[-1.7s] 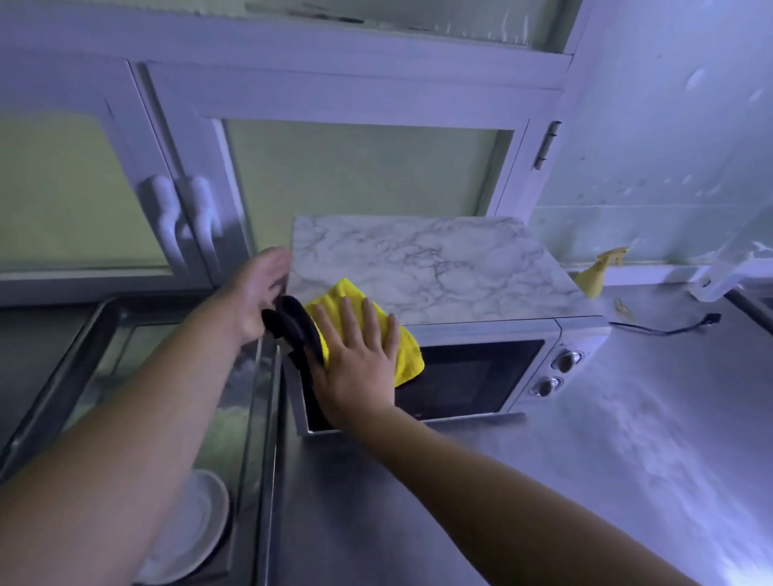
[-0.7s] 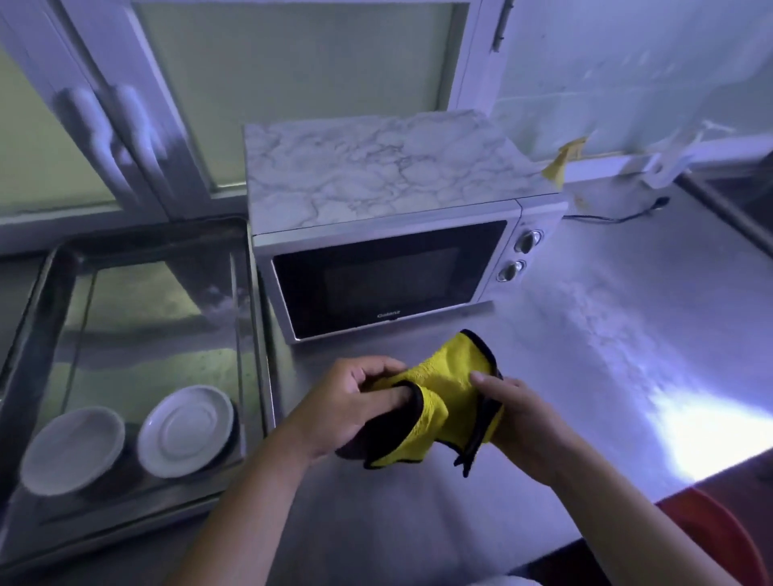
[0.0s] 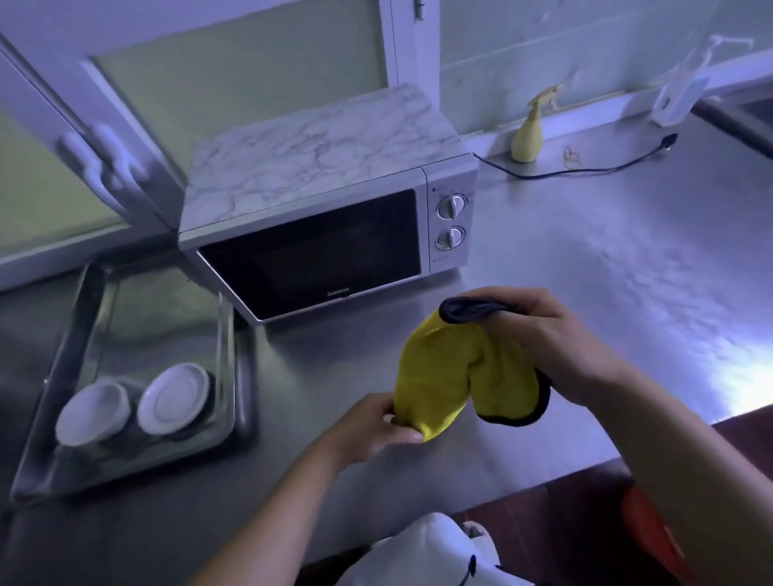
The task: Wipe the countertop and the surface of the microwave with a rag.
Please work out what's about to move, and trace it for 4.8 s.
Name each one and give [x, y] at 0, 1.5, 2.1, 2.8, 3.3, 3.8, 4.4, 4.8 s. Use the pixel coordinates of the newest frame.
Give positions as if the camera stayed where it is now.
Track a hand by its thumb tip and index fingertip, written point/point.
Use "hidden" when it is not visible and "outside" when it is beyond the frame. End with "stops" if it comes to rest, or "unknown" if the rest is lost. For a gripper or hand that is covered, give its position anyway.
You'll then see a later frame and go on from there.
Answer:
yellow rag with black trim: [469, 365] [469, 428] [471, 423] [513, 419] [522, 437] [506, 434] [414, 460] [431, 404]
left hand: [421, 439]/[421, 427] [378, 418]/[401, 420] [404, 395]/[409, 383] [469, 371]/[442, 369] [488, 441]/[475, 398] [463, 443]/[450, 394] [394, 437]/[386, 420] [424, 461]/[455, 450]
right hand: [474, 316]/[449, 304] [534, 373]/[519, 389] [524, 363]/[505, 387] [530, 374]/[488, 385] [543, 384]/[514, 393] [536, 426]/[536, 373] [487, 426]/[485, 420] [437, 365]/[396, 389]

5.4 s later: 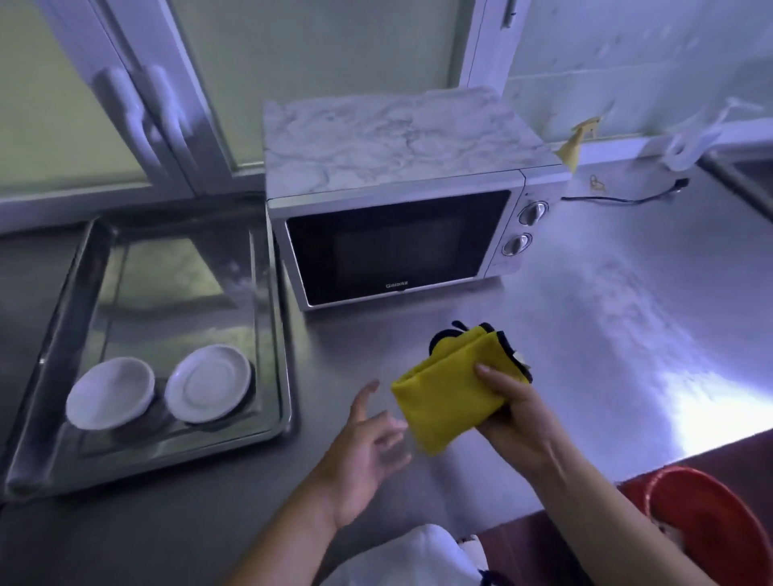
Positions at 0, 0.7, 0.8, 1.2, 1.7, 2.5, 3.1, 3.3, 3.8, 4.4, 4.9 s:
yellow rag with black trim: [455, 387] [423, 446] [411, 445] [385, 429] [414, 462] [558, 165] [312, 230] [336, 343] [525, 198] [366, 224] [354, 302]
left hand: [415, 428]/[395, 376] [396, 427]/[423, 400] [383, 414]/[415, 392] [357, 358]/[368, 355] [449, 382]/[481, 317] [307, 154]/[299, 134] [303, 153]/[299, 139] stops
right hand: [473, 369]/[456, 354] [451, 429]/[454, 417] [447, 433]/[449, 417] [429, 452]/[413, 401] [430, 419]/[394, 392] [548, 186]/[563, 143] [308, 243]/[292, 224] [342, 304]/[344, 308] [521, 175]/[526, 175] [343, 223]/[374, 222] [387, 267]/[372, 278]

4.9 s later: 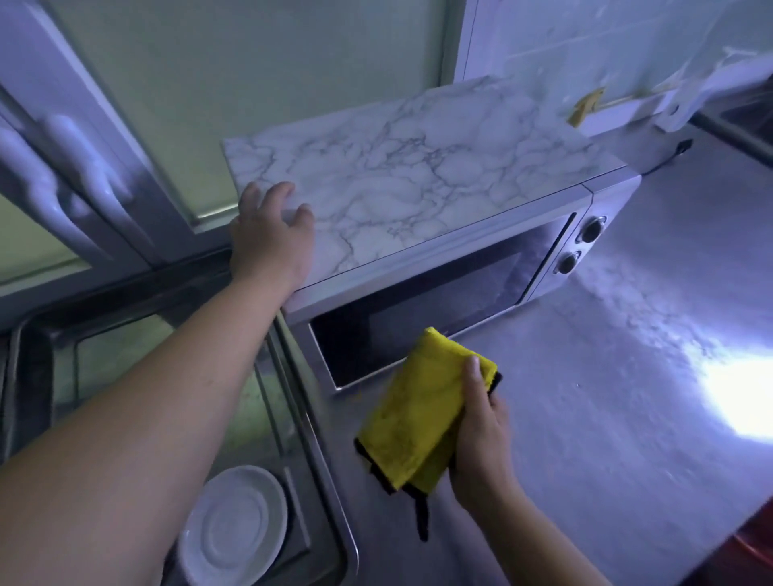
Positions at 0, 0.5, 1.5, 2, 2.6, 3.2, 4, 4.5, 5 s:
yellow rag with black trim: [425, 413] [579, 230] [357, 340] [382, 432] [561, 250] [457, 330] [374, 440] [492, 436] [529, 281]
right hand: [462, 358]/[437, 369] [561, 222]/[601, 210] [314, 332]/[379, 322] [412, 384]/[389, 378] [531, 247]/[568, 235] [449, 312]/[447, 322] [403, 419]/[364, 419] [518, 402]/[487, 407] [508, 260]/[540, 269]

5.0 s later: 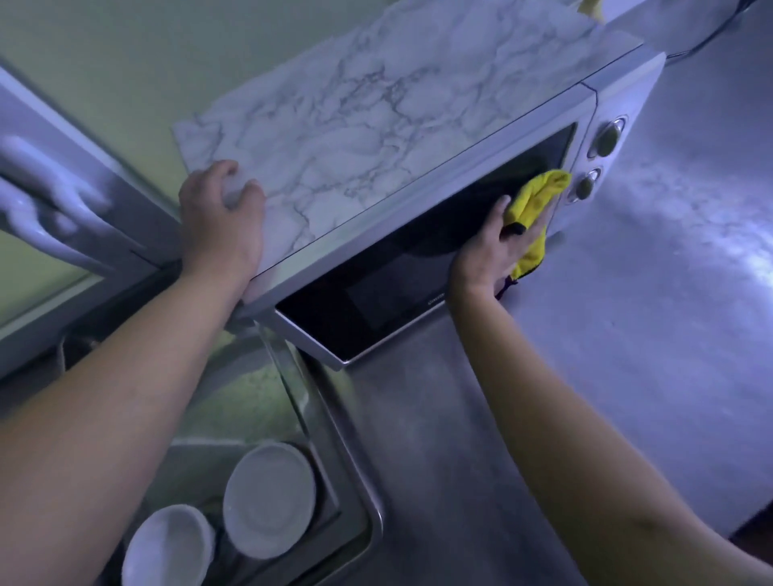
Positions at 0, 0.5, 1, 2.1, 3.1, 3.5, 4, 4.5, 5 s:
yellow rag with black trim: [531, 217] [348, 357] [299, 444] [340, 381] [497, 363] [537, 372] [549, 243] [373, 366] [387, 408]
left hand: [247, 182]/[235, 163] [249, 181]/[241, 164] [251, 179]/[241, 164] [251, 177]/[240, 161] [258, 184]/[240, 172] [291, 172]/[255, 167] [289, 172]/[264, 182] [288, 167]/[257, 164] [289, 169]/[258, 166]
right hand: [501, 198]/[546, 201] [334, 361]/[345, 344] [317, 390]/[309, 373] [352, 361]/[352, 325] [567, 328]/[542, 291] [565, 335]/[547, 335] [572, 215]/[554, 207] [382, 335]/[368, 337] [407, 379]/[381, 382]

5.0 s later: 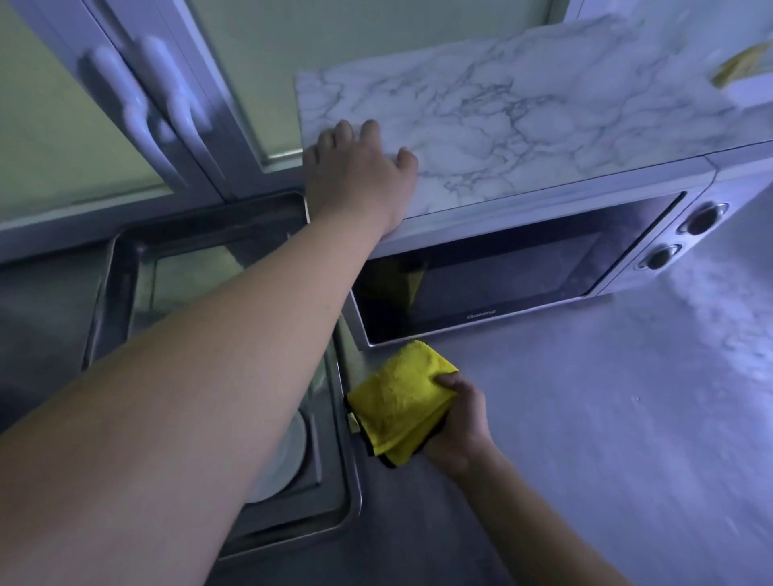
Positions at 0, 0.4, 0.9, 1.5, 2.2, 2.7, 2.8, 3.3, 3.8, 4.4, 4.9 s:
yellow rag with black trim: [401, 401] [489, 474] outside outside outside outside outside outside [733, 214] [642, 294] [730, 306]
left hand: [397, 147]/[366, 136] [399, 148]/[370, 144] [400, 238]/[397, 188] outside/[470, 539] [553, 548]/[542, 531] [693, 426]/[708, 429] [719, 363]/[733, 376] [708, 72]/[684, 82] [683, 104]/[628, 82] stops
right hand: [430, 380]/[402, 375] [507, 451]/[487, 434] outside outside outside outside outside outside [742, 245]/[736, 207] [636, 323]/[639, 290] [734, 303]/[762, 259]

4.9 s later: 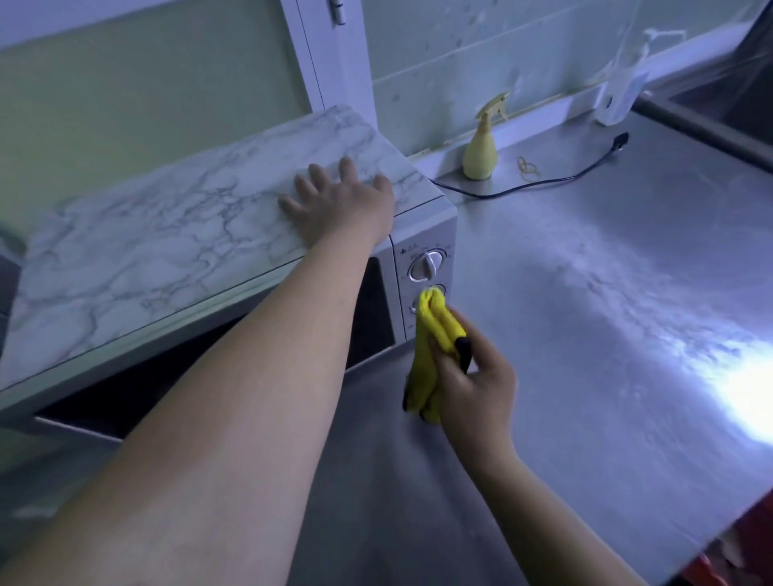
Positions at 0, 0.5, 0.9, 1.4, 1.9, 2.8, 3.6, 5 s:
yellow rag with black trim: [432, 350] [407, 315] [398, 369] [451, 288] [428, 369] [409, 395] [408, 340] hidden
right hand: [438, 346]/[441, 303] [405, 351]/[412, 303] [418, 357]/[420, 347] [450, 304]/[451, 274] [427, 369]/[422, 342] [422, 372]/[421, 358] [405, 325]/[416, 321] unknown

